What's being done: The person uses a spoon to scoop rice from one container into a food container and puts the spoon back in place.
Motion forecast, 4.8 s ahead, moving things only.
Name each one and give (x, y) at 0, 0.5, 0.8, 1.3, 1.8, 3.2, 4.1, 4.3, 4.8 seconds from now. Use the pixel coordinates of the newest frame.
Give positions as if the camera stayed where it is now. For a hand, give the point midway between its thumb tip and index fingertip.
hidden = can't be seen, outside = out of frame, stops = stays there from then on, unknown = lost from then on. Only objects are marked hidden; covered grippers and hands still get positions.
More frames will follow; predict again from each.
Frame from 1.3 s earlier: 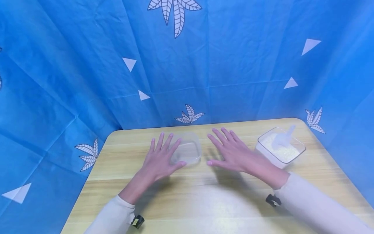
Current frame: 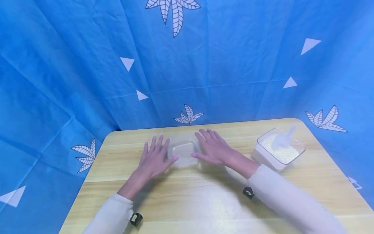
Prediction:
clear square food container: (183, 150) (183, 150) (183, 150) (183, 150) (183, 150) (191, 158) (201, 165) (203, 166) (204, 167)
right hand: (192, 143) (191, 143) (191, 143) (191, 143) (193, 146) (206, 158) (216, 165) (218, 166) (220, 167)

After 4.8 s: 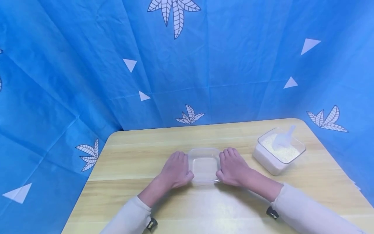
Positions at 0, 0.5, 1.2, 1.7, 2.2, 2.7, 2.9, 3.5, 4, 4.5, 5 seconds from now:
right hand: (220, 166) (221, 166) (220, 163) (222, 159) (235, 152) (254, 143) (261, 143) (289, 138) (295, 134) (295, 133) (298, 129)

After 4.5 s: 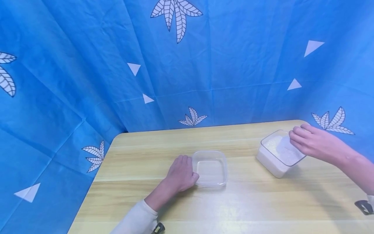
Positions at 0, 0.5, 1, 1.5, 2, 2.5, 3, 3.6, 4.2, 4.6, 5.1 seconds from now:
translucent plastic scoop: (287, 144) (288, 143) (289, 145) (291, 147) (293, 148) (291, 144) (288, 142) (276, 136) (256, 137) (241, 142) (226, 151)
right hand: (298, 136) (301, 132) (306, 134) (311, 143) (309, 148) (311, 145) (307, 142) (291, 137) (270, 137) (253, 141) (238, 147)

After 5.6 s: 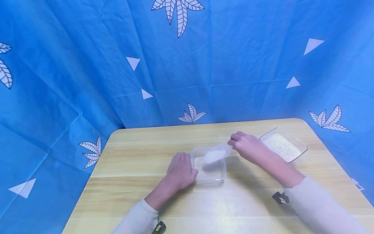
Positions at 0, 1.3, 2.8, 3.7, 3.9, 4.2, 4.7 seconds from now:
translucent plastic scoop: (218, 153) (215, 158) (230, 146) (254, 134) (260, 134) (271, 135) (288, 135)
right hand: (232, 144) (224, 142) (246, 137) (271, 135) (278, 134) (288, 135) (305, 135)

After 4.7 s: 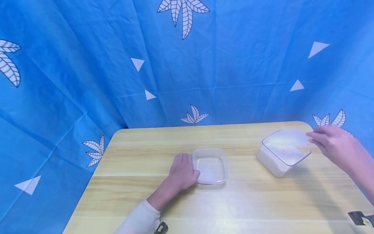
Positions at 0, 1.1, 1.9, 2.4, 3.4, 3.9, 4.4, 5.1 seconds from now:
translucent plastic scoop: (291, 138) (288, 147) (288, 149) (291, 148) (289, 140) (279, 138) (265, 140) (249, 145)
right hand: (309, 139) (304, 146) (300, 149) (305, 149) (307, 141) (295, 139) (281, 141) (264, 143)

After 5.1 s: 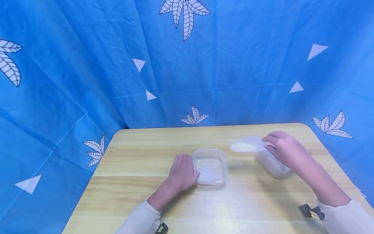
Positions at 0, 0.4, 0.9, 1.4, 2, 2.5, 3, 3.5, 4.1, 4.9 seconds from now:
translucent plastic scoop: (249, 145) (238, 149) (228, 152) (224, 154) (223, 155) (220, 155) (220, 155) (220, 154) (227, 148) (256, 139)
right hand: (264, 144) (251, 147) (242, 149) (236, 150) (237, 147) (236, 146) (234, 144) (232, 144) (242, 140) (274, 138)

